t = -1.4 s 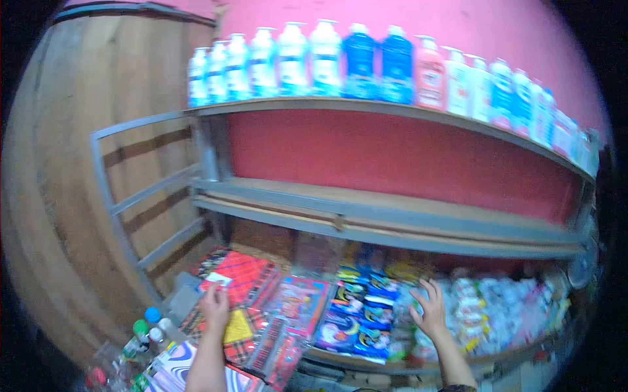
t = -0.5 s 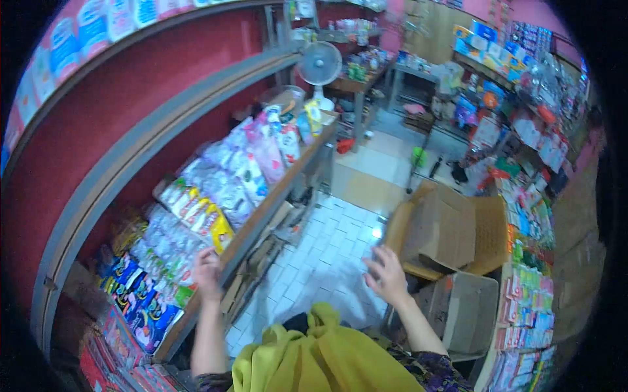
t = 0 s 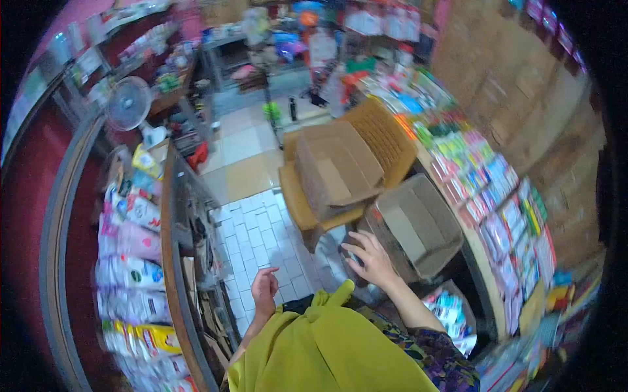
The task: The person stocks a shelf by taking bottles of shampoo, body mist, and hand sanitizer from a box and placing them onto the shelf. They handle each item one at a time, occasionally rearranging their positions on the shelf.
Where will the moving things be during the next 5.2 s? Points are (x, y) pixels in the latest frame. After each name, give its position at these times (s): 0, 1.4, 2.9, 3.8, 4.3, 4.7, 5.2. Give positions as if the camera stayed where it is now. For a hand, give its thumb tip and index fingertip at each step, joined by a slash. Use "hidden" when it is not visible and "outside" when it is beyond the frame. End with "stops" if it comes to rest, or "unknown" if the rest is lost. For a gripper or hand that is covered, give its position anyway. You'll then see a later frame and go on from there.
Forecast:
Head & Shoulders bottle with blue cap: hidden (464, 335) (460, 344) (290, 288) (204, 200) (157, 197) (91, 165)
white Zinc bottle with black label: hidden (455, 317) (452, 332) (276, 277) (200, 220) (158, 181) (101, 117)
left hand: (263, 275)/(276, 269) (444, 320)/(448, 309) (449, 337)/(449, 328) (282, 304)/(275, 268) (220, 218)/(200, 196) (160, 195)/(160, 189) (97, 153)/(90, 160)
right hand: (350, 261)/(347, 247) (471, 346)/(480, 338) (477, 337)/(479, 324) (292, 274)/(291, 257) (194, 189)/(191, 176) (147, 172)/(142, 175) (103, 108)/(96, 105)

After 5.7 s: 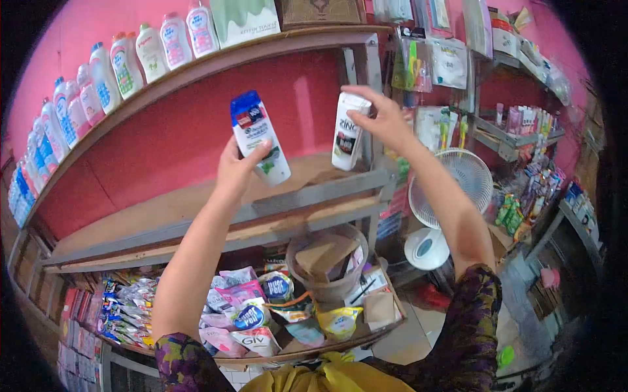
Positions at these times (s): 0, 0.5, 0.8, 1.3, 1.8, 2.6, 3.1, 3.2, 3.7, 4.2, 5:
Head & Shoulders bottle with blue cap: (259, 138) (276, 167) stops
white Zinc bottle with black label: (348, 131) (341, 151) (352, 147) stops
left hand: (268, 142)/(260, 133) (286, 175)/(277, 165) (288, 174)/(277, 164) (287, 168)/(276, 159) (289, 171)/(278, 158) (286, 165)/(270, 141) (213, 316)/(200, 299) (201, 354)/(189, 342) outside unknown
right hand: (351, 115)/(347, 90) (346, 141)/(334, 121) (355, 137)/(337, 116) (363, 136)/(342, 121) (358, 136)/(336, 121) (357, 127)/(339, 106) (378, 153)/(374, 135) (349, 185)/(345, 170) (128, 364)/(124, 360) (84, 386)/(83, 386) unknown

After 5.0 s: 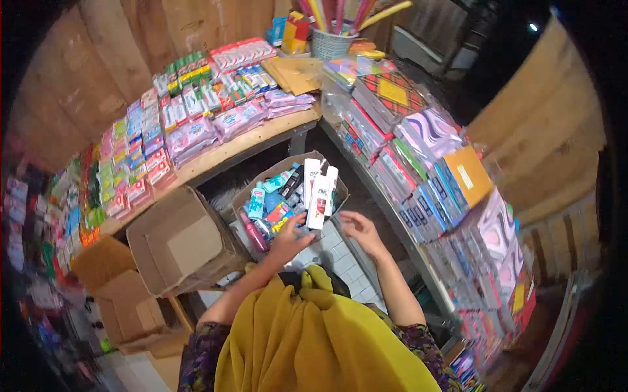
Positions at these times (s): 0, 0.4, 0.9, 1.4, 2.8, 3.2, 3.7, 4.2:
white Zinc bottle with red label: (311, 179) (311, 179) (311, 179) (289, 197) outside outside hidden hidden
white Zinc bottle with red label: (318, 203) (319, 189) (306, 194) (262, 272) outside outside hidden hidden
left hand: (311, 236)/(303, 215) (328, 211)/(311, 190) (314, 212)/(297, 198) (272, 292)/(256, 270) outside unknown
right hand: (343, 227)/(341, 214) (315, 164)/(309, 148) (309, 169)/(299, 160) (282, 179)/(260, 159) outside unknown

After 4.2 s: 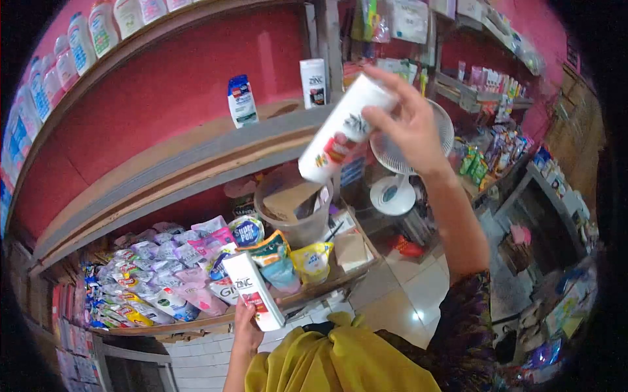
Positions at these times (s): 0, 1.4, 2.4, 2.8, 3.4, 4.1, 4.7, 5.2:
white Zinc bottle with red label: (345, 129) (288, 94) stops
white Zinc bottle with red label: (253, 291) (266, 253) (267, 242) (263, 167) (284, 33) (276, 56) (283, 69) (283, 67)
left hand: (251, 304)/(252, 285) (274, 253)/(263, 248) (278, 241)/(264, 237) (277, 169)/(260, 160) (242, 90)/(206, 70) (247, 107)/(230, 97) stops
right hand: (364, 112)/(368, 71) (291, 78)/(278, 67) (291, 80)/(273, 66) (293, 70)/(261, 58) (285, 14)/outside (273, 44)/(264, 33) (280, 67)/(271, 65) (276, 62)/(267, 64)

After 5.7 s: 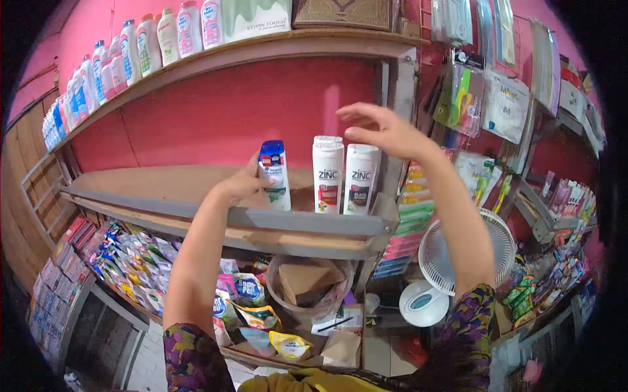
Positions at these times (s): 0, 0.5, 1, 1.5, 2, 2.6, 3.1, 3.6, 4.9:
Head & Shoulders bottle with blue cap: (274, 176) (223, 191) hidden hidden hidden hidden hidden hidden hidden
left hand: (275, 184)/(266, 152) (171, 326)/(170, 309) unknown
right hand: (348, 134)/(340, 116) (291, 294)/(288, 272) (102, 345)/(102, 342) (63, 309)/(63, 311) (58, 352)/(60, 355) unknown

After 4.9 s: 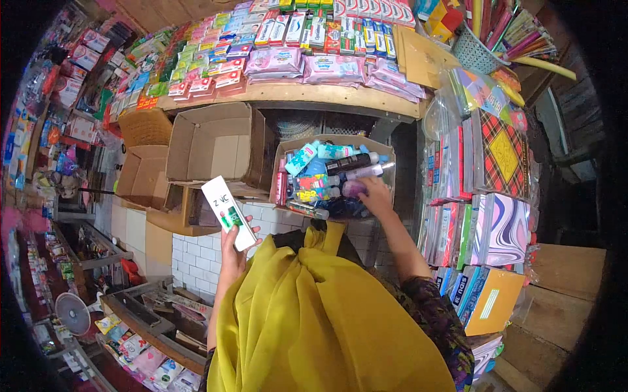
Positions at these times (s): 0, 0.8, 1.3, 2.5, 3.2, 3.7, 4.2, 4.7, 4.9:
white Zinc bottle with green label: (229, 214) (229, 216) (224, 243) (157, 279) (165, 243) (184, 214) (182, 215) (159, 232) (137, 267)
teal hand sanitizer bottle: (337, 151) (337, 151) (327, 148) (211, 209) (248, 178) (306, 170) (306, 170) (306, 170) hidden
lilac body mist bottle: (366, 171) (366, 171) (366, 171) (366, 171) (366, 171) (366, 171) (368, 174) (315, 127) (171, 158)
left hand: (234, 225)/(236, 214) (234, 228)/(236, 217) (229, 252)/(226, 241) (153, 289)/(160, 282) (158, 251)/(175, 248) (177, 223)/(194, 225) (175, 223)/(191, 220) (149, 247)/(156, 232) (132, 281)/(135, 267)
right hand: (361, 195)/(361, 180) (360, 159)/(362, 153) (335, 160)/(336, 145) (204, 220)/(205, 202) (245, 191)/(248, 171) (354, 158)/(360, 151) (375, 166)/(384, 173) (323, 110)/(333, 104) (162, 138)/(165, 127)

